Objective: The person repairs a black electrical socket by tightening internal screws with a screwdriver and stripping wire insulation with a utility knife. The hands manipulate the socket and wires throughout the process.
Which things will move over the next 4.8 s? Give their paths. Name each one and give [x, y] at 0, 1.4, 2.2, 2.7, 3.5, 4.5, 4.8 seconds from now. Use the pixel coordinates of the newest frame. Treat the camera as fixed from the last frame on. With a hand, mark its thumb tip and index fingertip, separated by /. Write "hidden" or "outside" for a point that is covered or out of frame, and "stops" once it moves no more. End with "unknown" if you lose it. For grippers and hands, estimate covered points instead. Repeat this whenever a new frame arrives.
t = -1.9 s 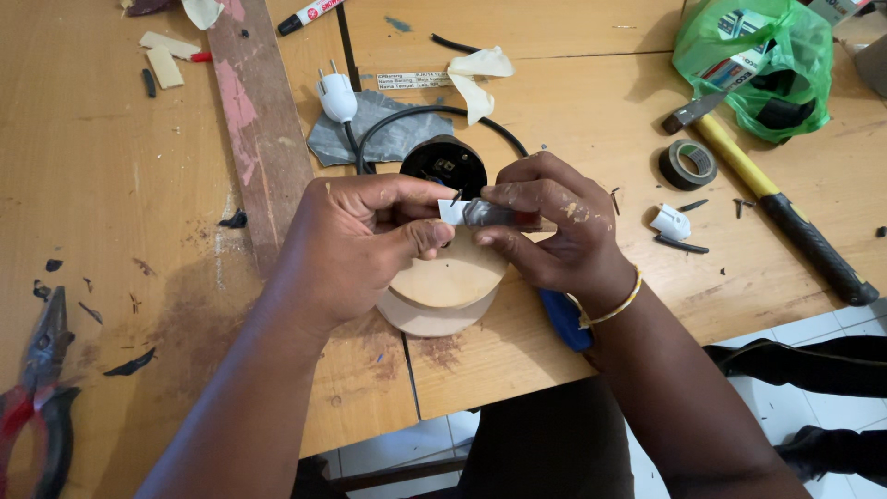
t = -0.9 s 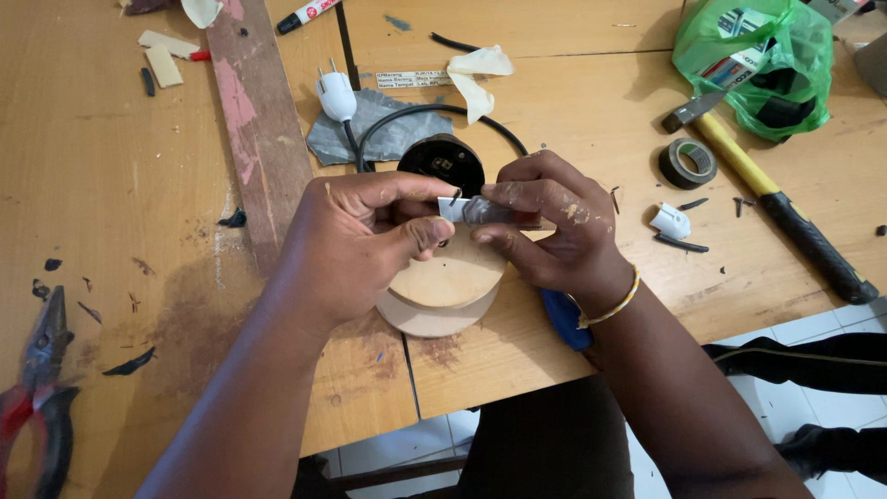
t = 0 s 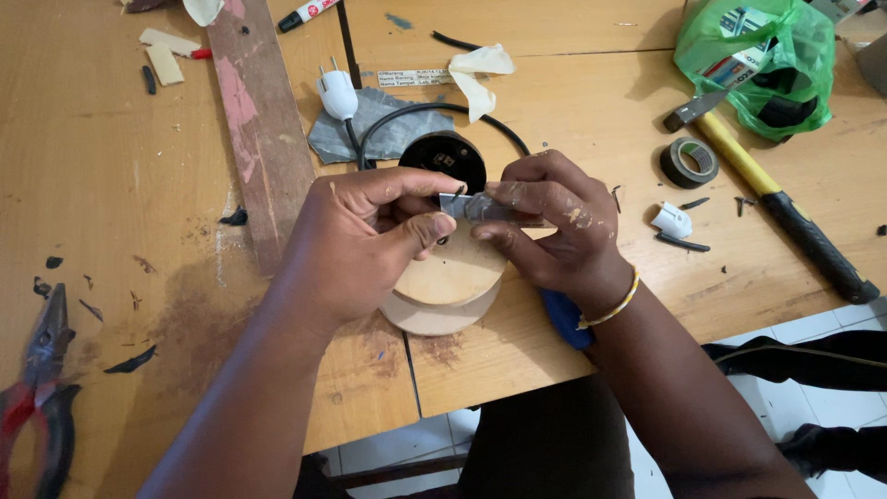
utility knife: [492, 209] [492, 212] [492, 208] [512, 217] [538, 222] [633, 169] [600, 175]
round black electrical socket: [443, 165] [443, 165] [443, 165] [471, 169] [462, 174] stops
short black insulated wire: [457, 193] [455, 202] [452, 192] [472, 205] [469, 200] [463, 210] [463, 202]
left hand: [455, 222]/[459, 186] [442, 206]/[455, 202] [441, 207]/[456, 199] [454, 212]/[469, 207] [458, 211]/[467, 201] [445, 217]/[460, 212] [454, 213]/[465, 205]
right hand: [475, 228]/[496, 190] [475, 233]/[491, 191] [479, 232]/[491, 189] [476, 236]/[502, 205] [481, 197]/[485, 192] [582, 134]/[584, 147] [556, 143]/[561, 149]

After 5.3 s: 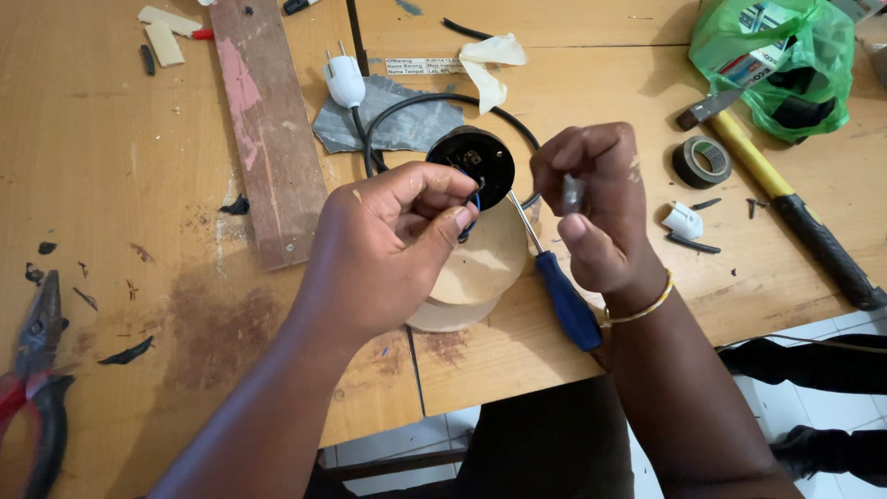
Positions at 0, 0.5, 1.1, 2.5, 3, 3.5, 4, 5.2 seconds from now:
utility knife: [571, 194] [521, 219] [516, 212] [521, 215] [518, 211] [521, 206] [532, 208] [529, 211]
left hand: [469, 212]/[477, 193] [470, 221]/[476, 196] [482, 231]/[479, 194] [473, 210]/[476, 201] [468, 206]/[474, 200] [472, 210]/[476, 201] [476, 214]/[480, 196] [478, 210]/[484, 209]
right hand: [564, 215]/[567, 169] [505, 238]/[513, 200] [495, 227]/[508, 192] [501, 229]/[511, 197] [497, 220]/[509, 191] [499, 214]/[512, 189] [515, 220]/[524, 193] [505, 221]/[518, 195]

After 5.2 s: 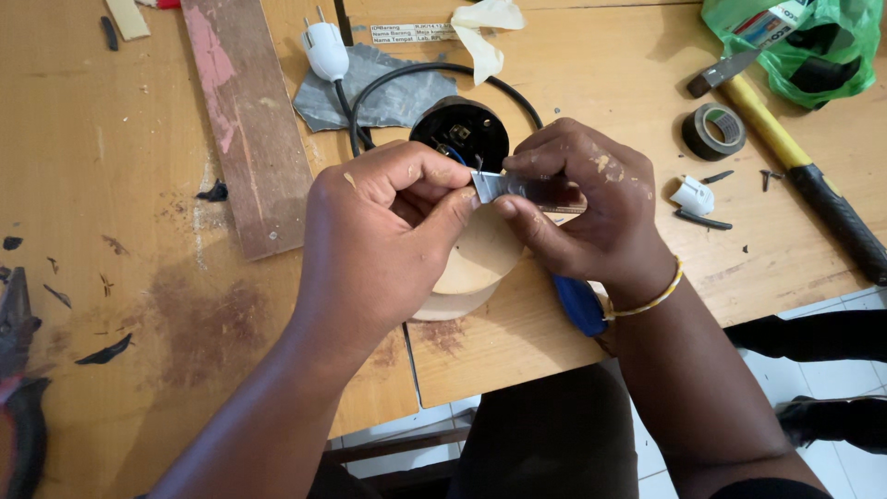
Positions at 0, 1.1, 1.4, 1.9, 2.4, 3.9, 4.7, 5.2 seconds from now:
utility knife: [527, 190] [534, 195] [533, 187] [575, 196] [586, 194] [524, 183] [528, 183] [593, 194]
short black insulated wire: [474, 173] [483, 179] [485, 178] [498, 188] [506, 184] [479, 165] [484, 164] [491, 170]
left hand: [471, 190]/[476, 189] [475, 195]/[480, 203] [477, 192]/[478, 206] [490, 201]/[490, 208] [499, 202]/[499, 194] [467, 188]/[477, 185] [467, 190]/[482, 178] [479, 188]/[489, 179]
right hand: [500, 201]/[514, 172] [509, 209]/[524, 181] [513, 199]/[526, 177] [503, 194]/[505, 166] [514, 186]/[513, 185] [506, 198]/[525, 165] [509, 196]/[526, 165] [509, 209]/[536, 177]

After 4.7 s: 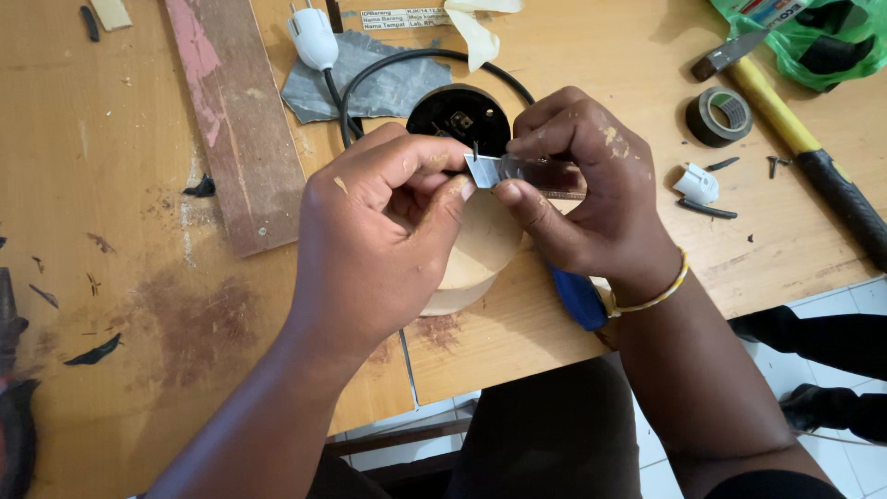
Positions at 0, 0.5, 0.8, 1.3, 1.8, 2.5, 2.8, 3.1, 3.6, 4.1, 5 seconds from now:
utility knife: [521, 173] [589, 184] [581, 179] [578, 183] [579, 179] [631, 125] [594, 192] [600, 187] [567, 205] [527, 232] [557, 175]
short black insulated wire: [474, 154] [482, 160] [495, 164] [507, 177] [506, 178] [469, 163] [486, 172] [496, 170] [495, 177] [486, 183] [469, 166]
left hand: [458, 181]/[472, 169] [470, 179]/[480, 169] [479, 174]/[484, 174] [467, 186]/[493, 186] [468, 190]/[494, 189] [455, 174]/[461, 157] [470, 175]/[472, 167] [470, 180]/[487, 169] [486, 189]/[488, 176] [466, 201]/[466, 206] [453, 181]/[468, 169]
right hand: [501, 188]/[519, 154] [501, 201]/[529, 167] [500, 165]/[504, 167] [518, 171]/[526, 190] [524, 188]/[534, 201] [550, 132]/[561, 136] [518, 171]/[522, 160] [532, 167]/[522, 154] [501, 174]/[509, 176] [499, 183]/[503, 192] [561, 194]/[581, 146]

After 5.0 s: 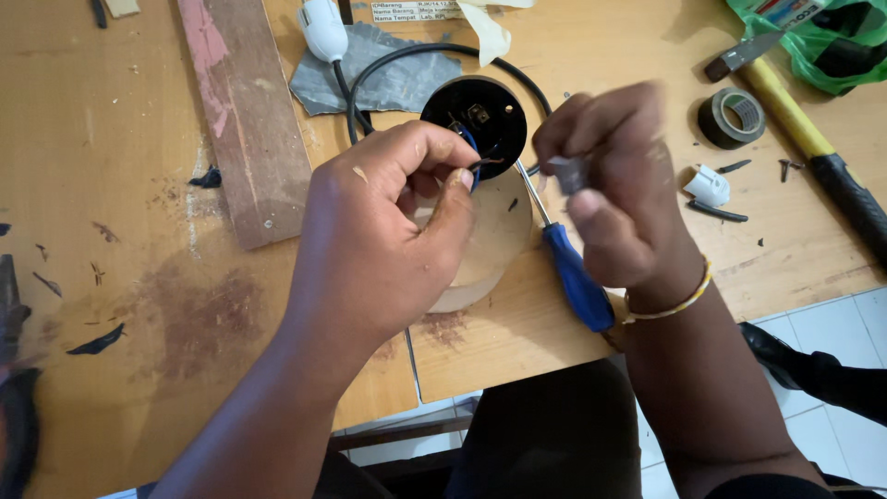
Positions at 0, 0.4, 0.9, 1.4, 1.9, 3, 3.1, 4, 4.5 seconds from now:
utility knife: [570, 175] [528, 181] [527, 178] [526, 178] [526, 179] [529, 182] [527, 181] stops
left hand: [463, 179]/[479, 167] [466, 177]/[477, 169] [469, 197]/[482, 172] [492, 196]/[476, 171] [493, 194]/[475, 181] [470, 177]/[478, 155] [465, 177]/[480, 155] [486, 197]/[478, 170] [483, 195]/[472, 158]
right hand: [573, 194]/[595, 146] [509, 202]/[526, 159] [506, 196]/[525, 159] [501, 194]/[525, 159] [499, 196]/[525, 156] [506, 194]/[524, 164] [504, 192]/[522, 162] [495, 193]/[525, 159] [492, 195]/[523, 156]

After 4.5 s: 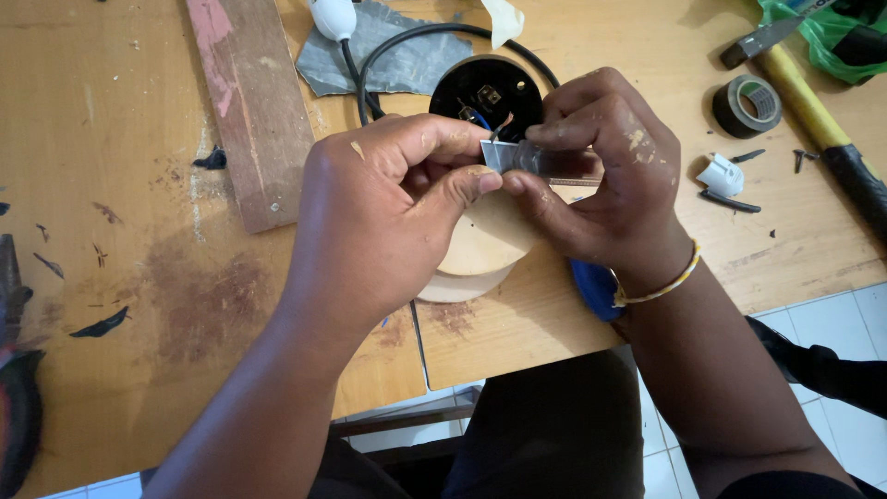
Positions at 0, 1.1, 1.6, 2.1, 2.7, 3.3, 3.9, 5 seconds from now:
utility knife: [539, 161] [564, 156] [542, 168] [543, 168] [541, 162] [541, 165] [543, 167] [600, 182]
short black insulated wire: [496, 133] [494, 147] [497, 146] [497, 140] [498, 135] [497, 137] [499, 143] [513, 161]
left hand: [500, 177]/[489, 139] [499, 172]/[500, 138] [482, 164]/[499, 132] [507, 192]/[504, 138] [503, 179]/[498, 152] [503, 181]/[497, 165] [502, 183]/[495, 180] [513, 184]/[510, 159]
right hand: [510, 176]/[542, 137] [546, 177]/[571, 134] [511, 180]/[536, 143] [511, 182]/[540, 143] [512, 179]/[545, 143] [512, 182]/[543, 144] [514, 187]/[546, 144] [517, 166]/[517, 141]

